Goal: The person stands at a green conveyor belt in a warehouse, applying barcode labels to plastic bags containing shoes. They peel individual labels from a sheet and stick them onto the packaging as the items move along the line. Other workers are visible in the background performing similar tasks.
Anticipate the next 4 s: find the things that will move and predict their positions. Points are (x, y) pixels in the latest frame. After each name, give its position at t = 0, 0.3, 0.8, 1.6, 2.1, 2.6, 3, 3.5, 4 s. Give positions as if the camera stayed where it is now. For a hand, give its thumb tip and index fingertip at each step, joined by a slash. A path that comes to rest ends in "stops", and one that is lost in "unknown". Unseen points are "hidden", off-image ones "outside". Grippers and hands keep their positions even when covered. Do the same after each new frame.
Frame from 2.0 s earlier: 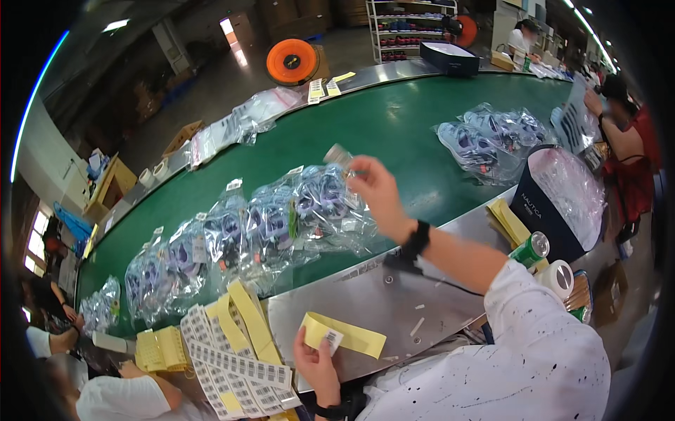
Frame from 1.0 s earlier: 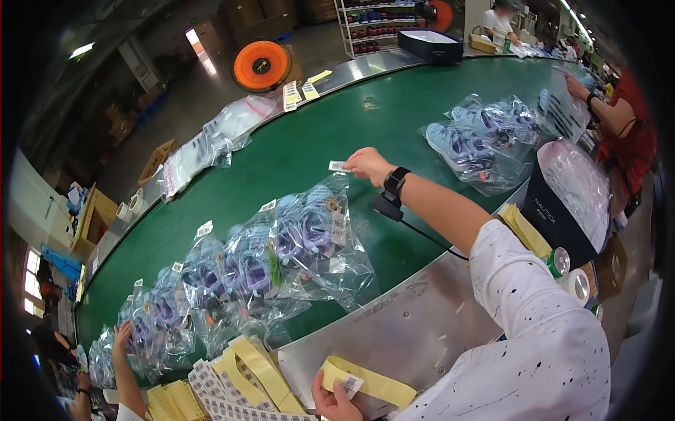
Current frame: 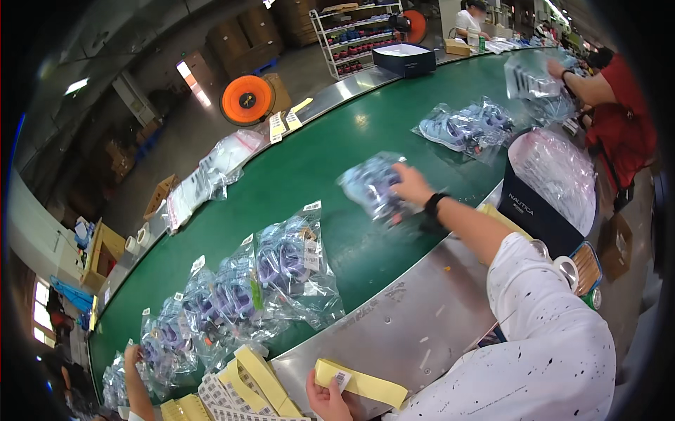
yellow label backing strip: (362, 383) (348, 380) (344, 385) (358, 379) (351, 350) (354, 345) (359, 341) (360, 340) (370, 365)
green drink can: (538, 250) (538, 250) (538, 250) (538, 250) (538, 250) (538, 250) (508, 253) (496, 210) (488, 215)
bagged shoes with green tag: (378, 187) (339, 225) stops
barcode label: (342, 379) (329, 375) (316, 378) (356, 363) (376, 356) (380, 351) (385, 348) (383, 345) (363, 344)
left hand: (333, 379)/(323, 370) (321, 379)/(308, 368) (311, 379)/(303, 370) (351, 363)/(345, 355) (368, 358)/(361, 350) (372, 352)/(367, 345) (376, 348)/(372, 340) (377, 348)/(369, 336) (352, 351)/(348, 341)
right hand: (392, 187)/(394, 166) (310, 256)/(301, 232) (303, 351)/(305, 347) (343, 276)/(343, 275) (350, 235)/(348, 232) (441, 227)/(432, 218) (521, 259)/(508, 242) (499, 206)/(492, 187) (307, 316)/(305, 293)

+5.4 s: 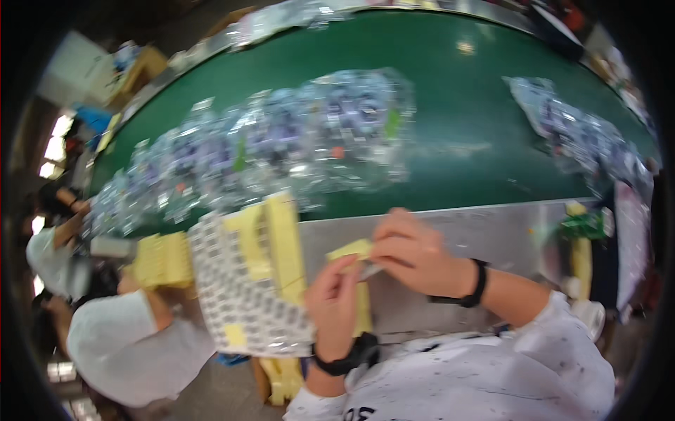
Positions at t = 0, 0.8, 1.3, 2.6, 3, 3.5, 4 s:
yellow label backing strip: (359, 289) (369, 292) (366, 300) (382, 299) (394, 300) (404, 304) (412, 299)
barcode label: (367, 269) (375, 264) (369, 264) (394, 266) (398, 262) (434, 115) (373, 78)
left hand: (355, 269)/(354, 257) (354, 263)/(352, 252) (350, 264)/(349, 251) (379, 267)/(376, 251) (395, 270)/(385, 248) (383, 278)/(366, 258) (396, 290)/(387, 273)
right hand: (382, 260)/(383, 254) (392, 264)/(383, 248) (395, 267)/(376, 255) (408, 267)/(398, 257) (406, 263)/(407, 254) (418, 127)/(416, 130) (369, 82)/(363, 86)

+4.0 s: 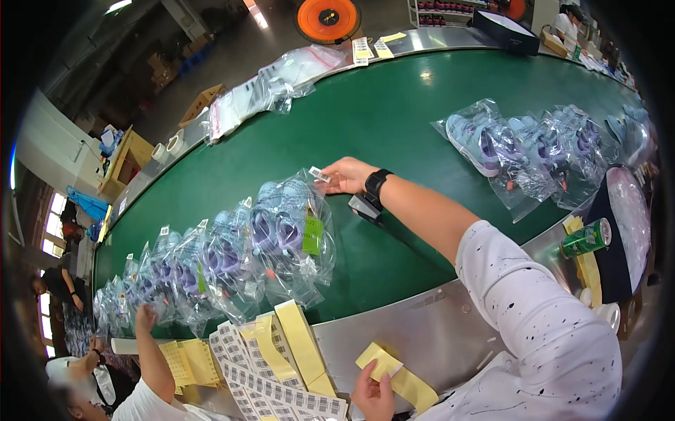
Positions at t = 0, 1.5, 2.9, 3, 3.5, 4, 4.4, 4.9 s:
yellow label backing strip: (401, 379) outside hidden hidden hidden hidden hidden hidden
strip of barcode labels: hidden (294, 397) (302, 395) (303, 396) (288, 415) (421, 387) (429, 407) (436, 404)
barcode label: (319, 175) (281, 213) stops
left hand: (383, 375)/(373, 362) outside outside outside outside/(367, 416) (430, 402)/(432, 388) (410, 393)/(405, 377) (414, 386)/(407, 376)
right hand: (322, 170)/(318, 175) (377, 404)/(362, 402) (378, 398)/(362, 396) (378, 399)/(363, 396) (358, 415)/(357, 411) (429, 378)/(427, 377) (429, 396)/(436, 394) (439, 381)/(437, 376)

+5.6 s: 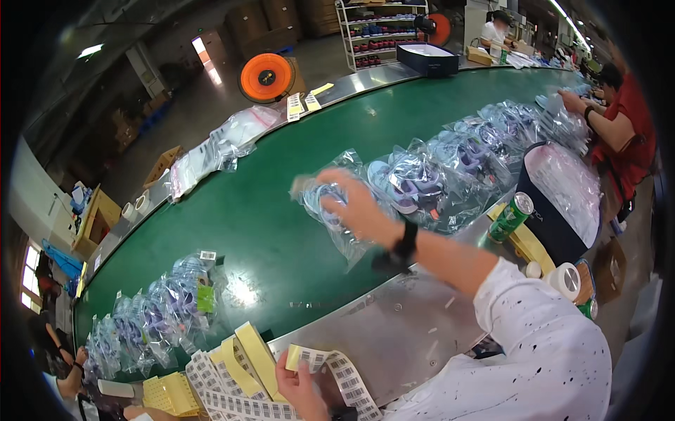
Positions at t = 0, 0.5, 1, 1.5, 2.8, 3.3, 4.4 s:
strip of barcode labels: (344, 377) (352, 361) (357, 358) (356, 356) (351, 362) (363, 362) (345, 361)
bagged blue shoes: (335, 205) (272, 232) stops
bagged blue shoes: (409, 184) (409, 184) (409, 184) (409, 184) (337, 225) (273, 254) (273, 254)
barcode label: (302, 185) (294, 163) (296, 151) (290, 181) (235, 209) stops
left hand: (308, 364)/(292, 352) (313, 356)/(298, 344) (321, 358)/(306, 345) (322, 356)/(307, 343) (308, 355)/(297, 344) (323, 350)/(314, 340) (314, 353)/(291, 342)
right hand: (327, 202)/(325, 183) (304, 200)/(308, 167) (310, 178)/(307, 158) (297, 177)/(298, 173) (312, 261)/(301, 232) (330, 335)/(333, 330) (332, 277)/(329, 274)

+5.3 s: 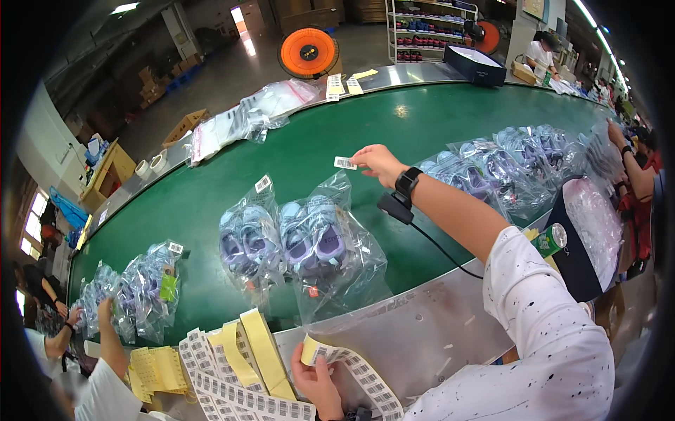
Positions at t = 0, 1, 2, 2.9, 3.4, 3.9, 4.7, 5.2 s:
strip of barcode labels: (359, 368) (359, 369) (364, 370) (371, 364) (383, 307) (405, 346) (408, 347) (417, 345)
barcode label: (345, 163) (280, 191) stops
barcode label: hidden hidden hidden hidden (354, 252) (349, 304) (357, 145) (359, 155)
barcode label: hidden hidden hidden hidden hidden (357, 316) (343, 334) (348, 331)
left hand: (319, 358)/(303, 344) (321, 358)/(300, 344) (321, 354)/(304, 337) (345, 343)/(330, 326) (344, 336)/(331, 323) (356, 333)/(352, 327) (366, 349)/(350, 336) (374, 346)/(355, 337)
right hand: (351, 162)/(352, 157) (418, 158)/(415, 143) (343, 347)/(357, 337) (355, 324)/(358, 320) (368, 238)/(368, 242) (357, 284)/(359, 284) (348, 178)/(354, 153) (360, 156)/(361, 157)

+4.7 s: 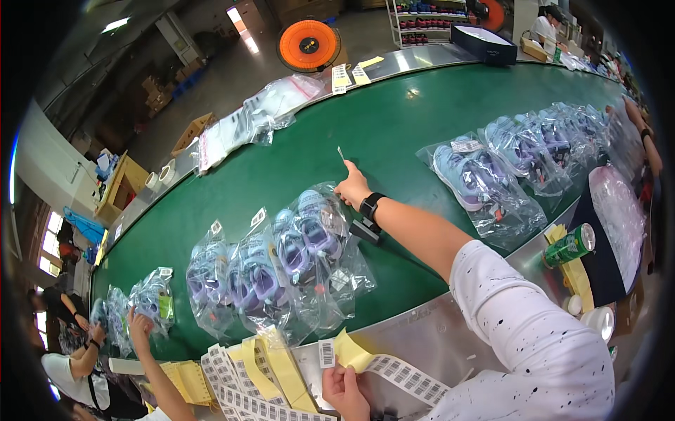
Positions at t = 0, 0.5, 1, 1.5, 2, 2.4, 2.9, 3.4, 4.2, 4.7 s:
strip of barcode labels: (392, 369) (402, 367) (407, 367) (416, 361) (431, 359) (453, 357) (433, 351) (441, 349) (450, 341) (457, 341)
bagged blue shoes: (472, 179) (472, 179) (472, 179) (466, 177) (396, 212) stops
barcode label: (341, 154) (343, 165) (337, 183) (346, 179) stops
barcode label: (327, 354) (333, 349) (342, 349) (345, 344) (375, 331) (438, 309) (436, 154) (408, 156) (412, 171) (420, 162)
left hand: (349, 369)/(335, 356) (357, 367)/(340, 356) (362, 368)/(343, 356) (366, 358)/(353, 353) (385, 355)/(359, 338) (415, 347)/(389, 324) (392, 344)/(363, 331) (406, 344)/(378, 334) (415, 338)/(394, 328) (416, 334)/(401, 324)
right hand: (337, 187)/(344, 158) (349, 163)/(350, 162) (338, 181)/(340, 180) (476, 161)/(476, 142) (398, 243)/(389, 221) (421, 305)/(417, 298) (428, 159)/(426, 161) (398, 162)/(398, 161) (398, 175)/(406, 166) (517, 150)/(519, 140)

